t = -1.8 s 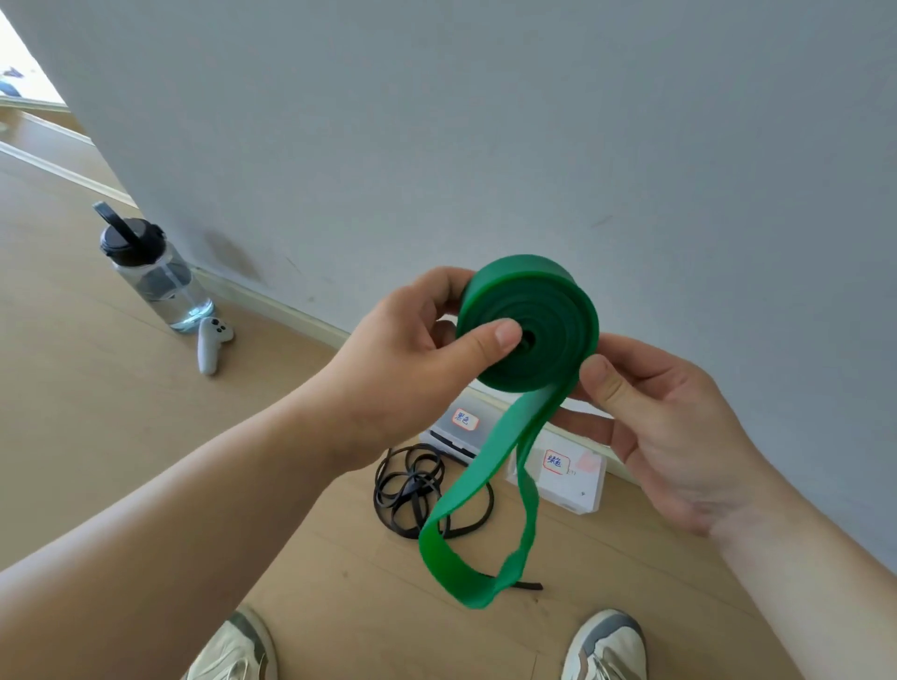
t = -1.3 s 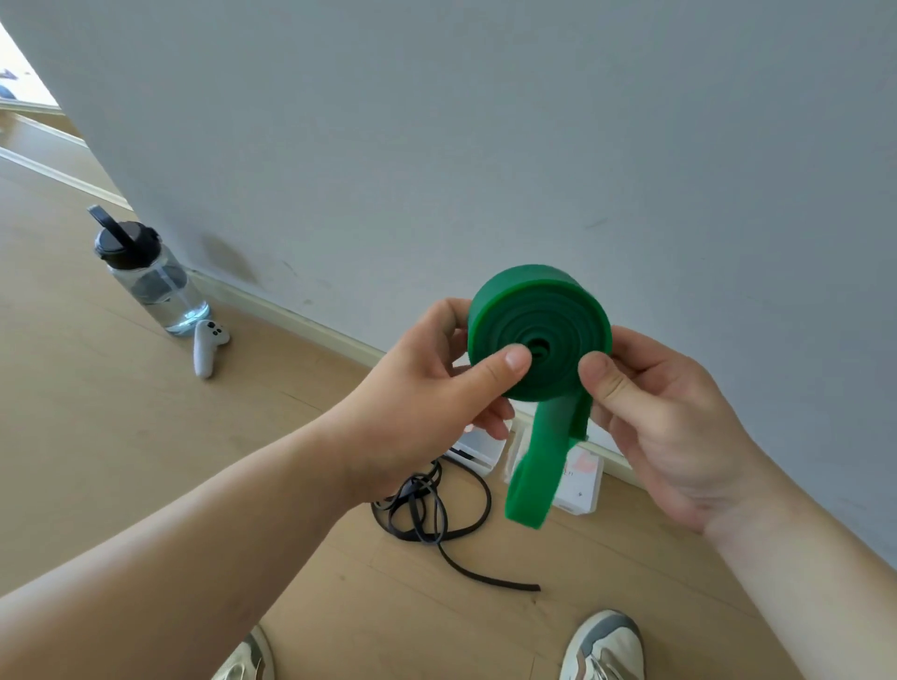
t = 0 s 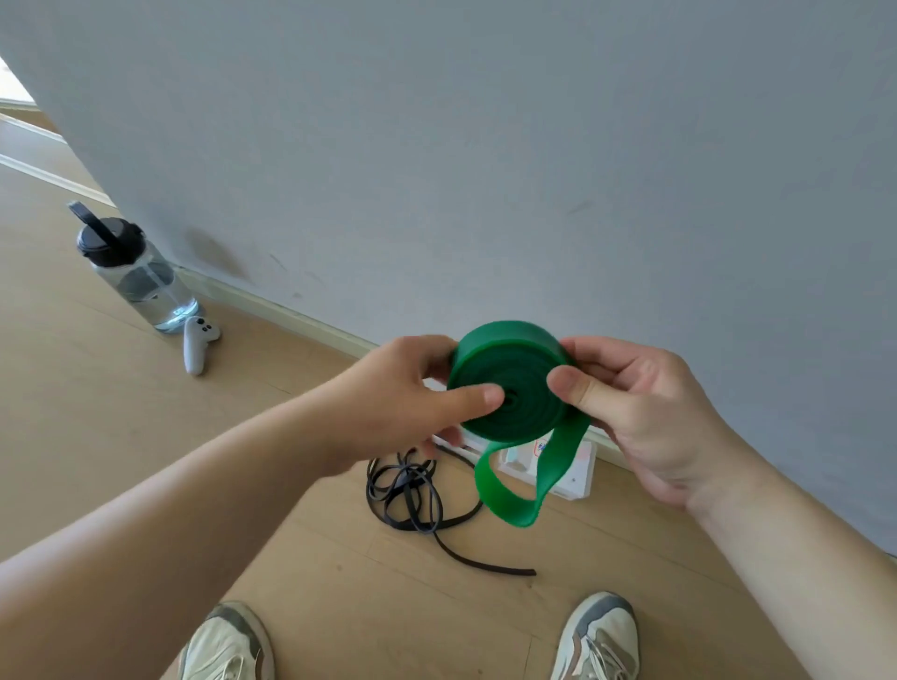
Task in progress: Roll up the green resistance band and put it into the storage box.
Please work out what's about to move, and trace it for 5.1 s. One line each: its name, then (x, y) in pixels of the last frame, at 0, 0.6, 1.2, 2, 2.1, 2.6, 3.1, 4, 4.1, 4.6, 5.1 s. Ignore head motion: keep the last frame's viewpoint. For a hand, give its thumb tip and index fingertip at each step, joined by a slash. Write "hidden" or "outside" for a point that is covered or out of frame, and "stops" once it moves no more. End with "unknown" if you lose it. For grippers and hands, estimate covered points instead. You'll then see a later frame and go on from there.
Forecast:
green resistance band: (509, 388) (475, 388) (492, 339) (476, 435) (472, 433) (482, 402) (482, 375) (508, 421) (515, 448) (539, 501) (521, 509)
clear storage box with white lid insert: (561, 467) (561, 467) (561, 467) (561, 467) (561, 467) (561, 467) (561, 467) (561, 467) (561, 467) (561, 467) (563, 429)
left hand: (498, 392)/(488, 372) (475, 363)/(464, 354) (457, 314)/(467, 334) (496, 420)/(489, 391) (493, 416)/(487, 388) (484, 364)/(490, 347) (466, 336)/(479, 329) (532, 470)/(510, 343) (541, 507)/(524, 382) (557, 550)/(527, 473) (530, 537)/(511, 487)
right hand: (555, 374)/(542, 349) (531, 377)/(526, 353) (559, 351)/(550, 328) (494, 406)/(498, 359) (492, 401)/(490, 374) (531, 365)/(499, 329) (545, 337)/(527, 319) (531, 382)/(516, 366) (526, 402)/(502, 396) (570, 443)/(561, 460) (542, 486)/(549, 438)

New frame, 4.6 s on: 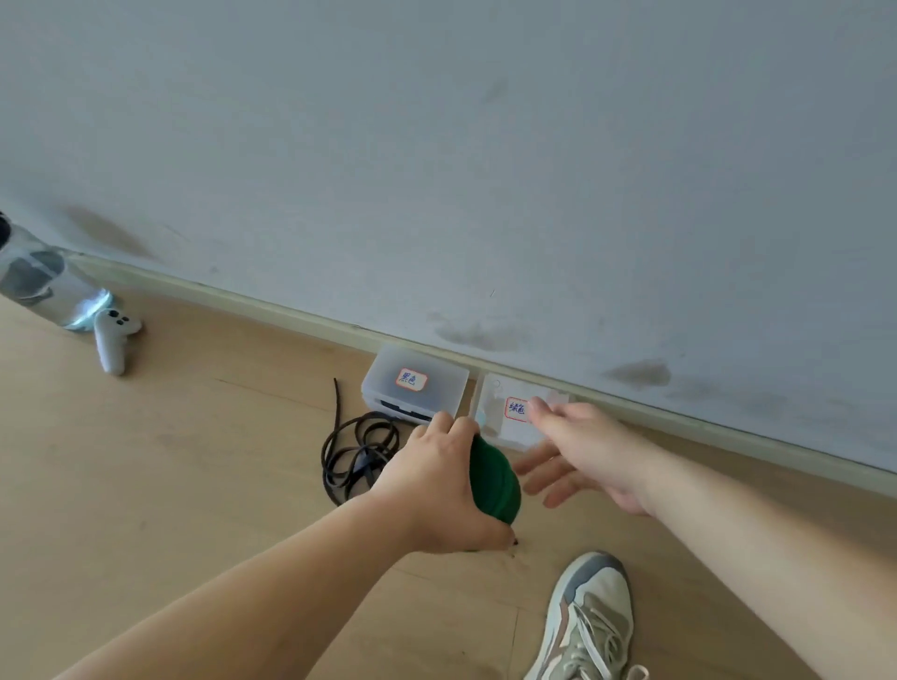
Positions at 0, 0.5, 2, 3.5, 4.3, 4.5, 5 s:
green resistance band: (493, 480) (496, 455) (495, 477) (544, 466) (529, 457) (528, 450) (521, 442)
clear storage box with white lid insert: (516, 411) (511, 412) (524, 428) (526, 458) (513, 439) stops
left hand: (515, 536)/(481, 447) (503, 510)/(480, 457) (508, 528)/(495, 451) (531, 522)/(532, 454) (521, 511)/(515, 470) (500, 497)/(514, 462) (505, 484)/(505, 464)
right hand: (526, 406)/(520, 427) (516, 450)/(521, 397) (495, 451)/(516, 412) (568, 449)/(559, 460) (526, 475)/(520, 450) (513, 472)/(505, 443) (502, 494)/(504, 447)

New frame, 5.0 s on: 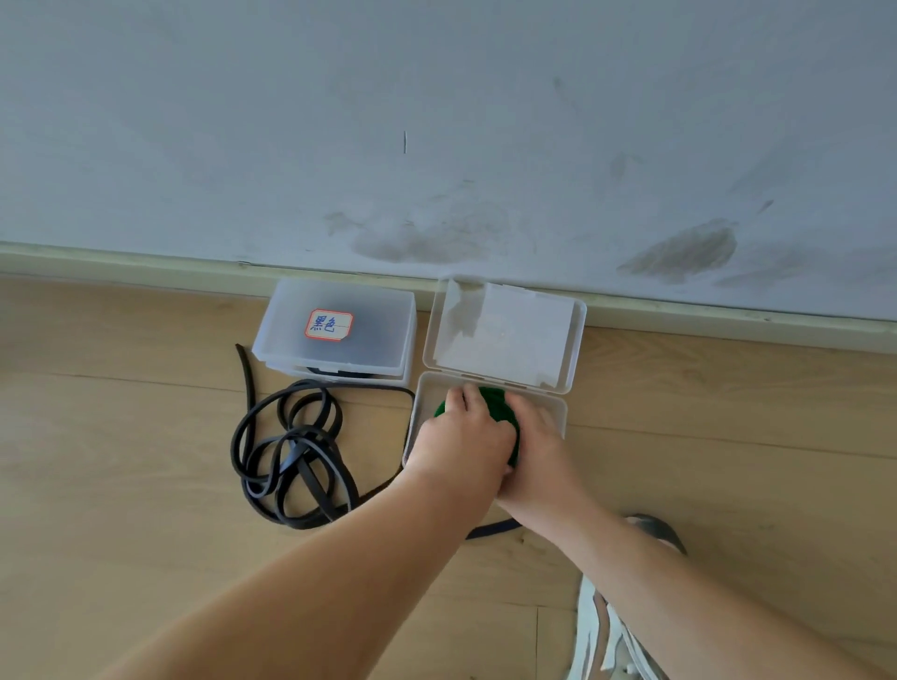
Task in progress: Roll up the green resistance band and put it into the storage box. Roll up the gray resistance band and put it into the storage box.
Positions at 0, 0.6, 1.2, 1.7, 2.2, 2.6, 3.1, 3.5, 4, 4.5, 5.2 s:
green resistance band: (495, 411) (474, 428) (468, 427) (456, 426) (454, 423) (478, 383) stops
clear storage box with white lid insert: (498, 383) (498, 383) (498, 383) (498, 383) (482, 384) (470, 396) (470, 381) hidden hidden hidden hidden
left hand: (493, 453)/(490, 423) (445, 454)/(441, 433) (441, 446)/(429, 431) (415, 449)/(412, 438) (440, 459)/(428, 440) (432, 460)/(419, 430) (449, 450)/(443, 401) (405, 548)/(394, 514) (346, 482)/(347, 479) unknown
right hand: (492, 467)/(485, 399) (477, 456)/(499, 390) (456, 479)/(485, 400) (443, 468)/(487, 409) (455, 454)/(486, 403) (544, 377)/(541, 378) (567, 324)/(559, 313) (470, 401)/(477, 382) (392, 453)/(430, 513) unknown

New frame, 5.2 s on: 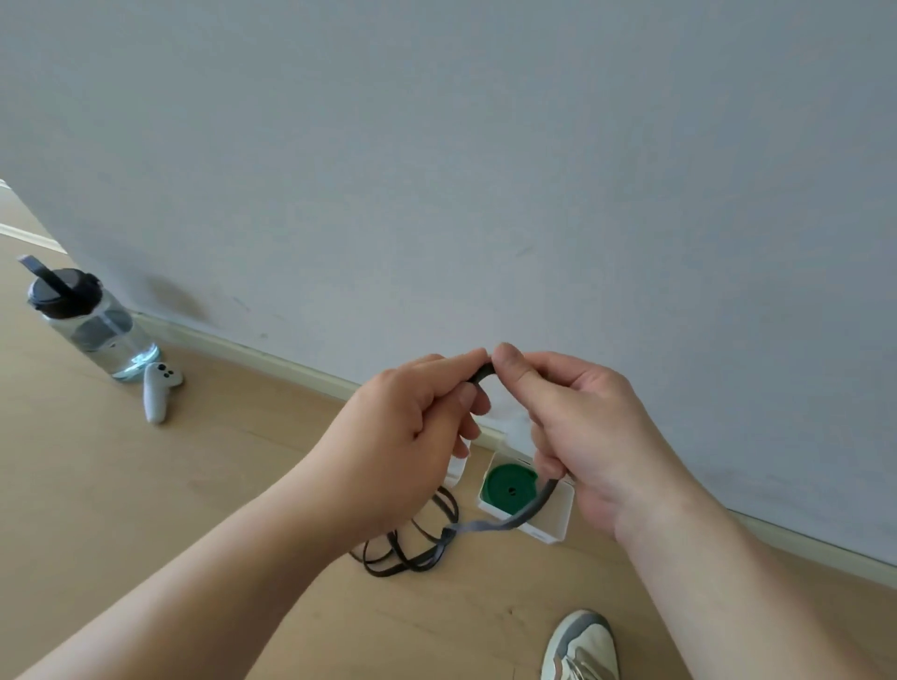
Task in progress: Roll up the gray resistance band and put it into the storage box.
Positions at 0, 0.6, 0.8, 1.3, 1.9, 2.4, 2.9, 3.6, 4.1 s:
gray resistance band: (469, 526) (440, 522) (443, 511) (435, 519) (524, 442) (503, 469) (558, 514) (501, 488) (473, 587)
left hand: (455, 389)/(502, 359) (444, 378)/(479, 390) (450, 383)/(473, 389) (443, 376)/(458, 344) (492, 455)/(502, 483) (418, 567)/(383, 549) (535, 493)/(514, 542) (439, 497)/(400, 534) (542, 468)/(549, 500)
right hand: (503, 345)/(490, 369) (481, 376)/(473, 417) (477, 384)/(461, 412) (472, 385)/(461, 412) (574, 407)/(611, 402) (598, 339)/(650, 390) (577, 402)/(548, 445) (623, 428)/(671, 470) (504, 405)/(543, 488)

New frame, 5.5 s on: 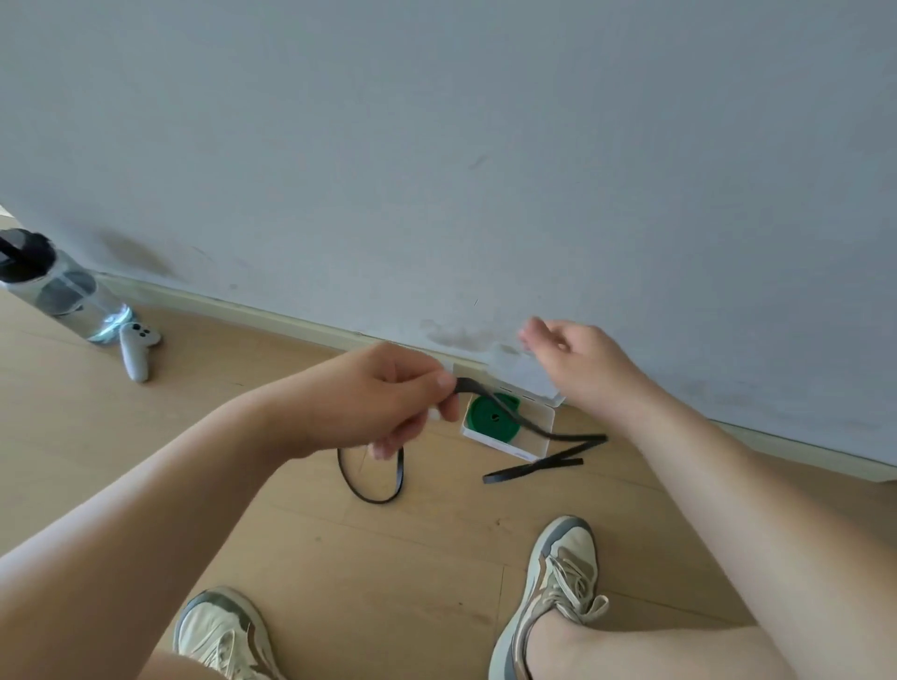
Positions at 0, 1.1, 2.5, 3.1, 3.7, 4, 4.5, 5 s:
gray resistance band: (498, 404) (470, 439) (430, 440) (442, 470) (433, 458) (413, 444) (432, 458) (417, 443)
left hand: (450, 375)/(449, 422) (441, 381)/(393, 442) (453, 367)/(435, 415) (452, 362)/(450, 403) (406, 327)/(447, 322) (427, 314)/(473, 318) (414, 321)/(461, 320) (410, 311)/(445, 323)
right hand: (527, 322)/(520, 352) (504, 294)/(564, 327) (449, 322)/(509, 363) (469, 296)/(449, 344) (486, 299)/(460, 312) (454, 316)/(436, 330) (457, 299)/(450, 322) (445, 309)/(441, 336)

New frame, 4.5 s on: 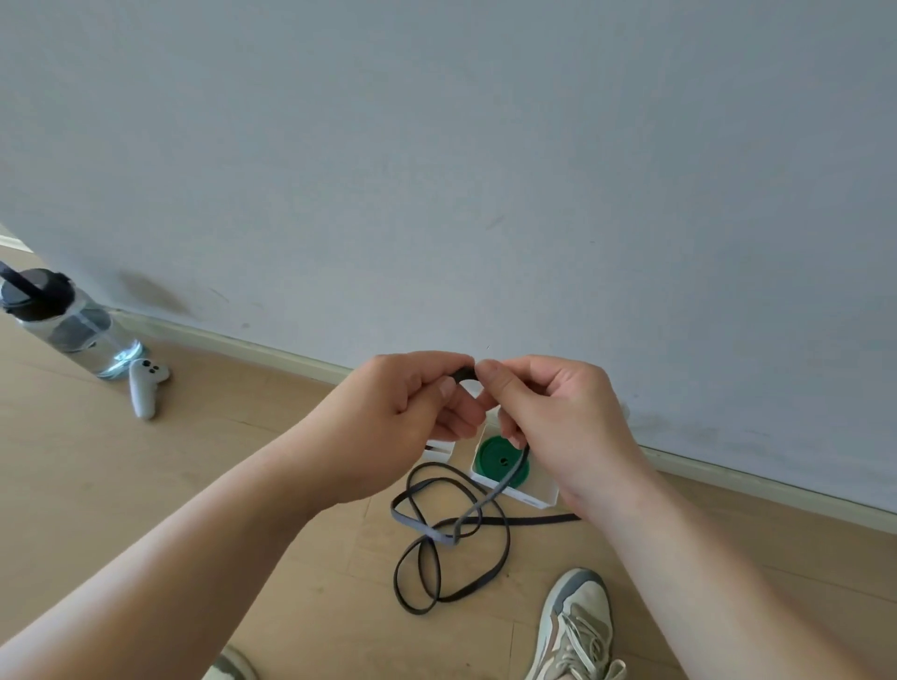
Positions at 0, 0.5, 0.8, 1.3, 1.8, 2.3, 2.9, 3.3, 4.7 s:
gray resistance band: (455, 526) (440, 510) (448, 526) (452, 518) (467, 556) (463, 552) (464, 563) (461, 562) (432, 511)
left hand: (437, 382)/(484, 381) (433, 372)/(468, 384) (444, 366)/(468, 379) (477, 403)/(449, 405) (493, 463)/(441, 443) (453, 387)/(486, 376) (476, 426)/(447, 421) (492, 443)/(483, 389) (470, 392)/(464, 372)
right hand: (480, 362)/(473, 384) (469, 372)/(464, 399) (471, 374)/(460, 397) (467, 391)/(459, 409) (466, 448)/(458, 448) (472, 395)/(460, 409) (470, 412)/(452, 426) (466, 413)/(455, 427) (485, 371)/(456, 388)

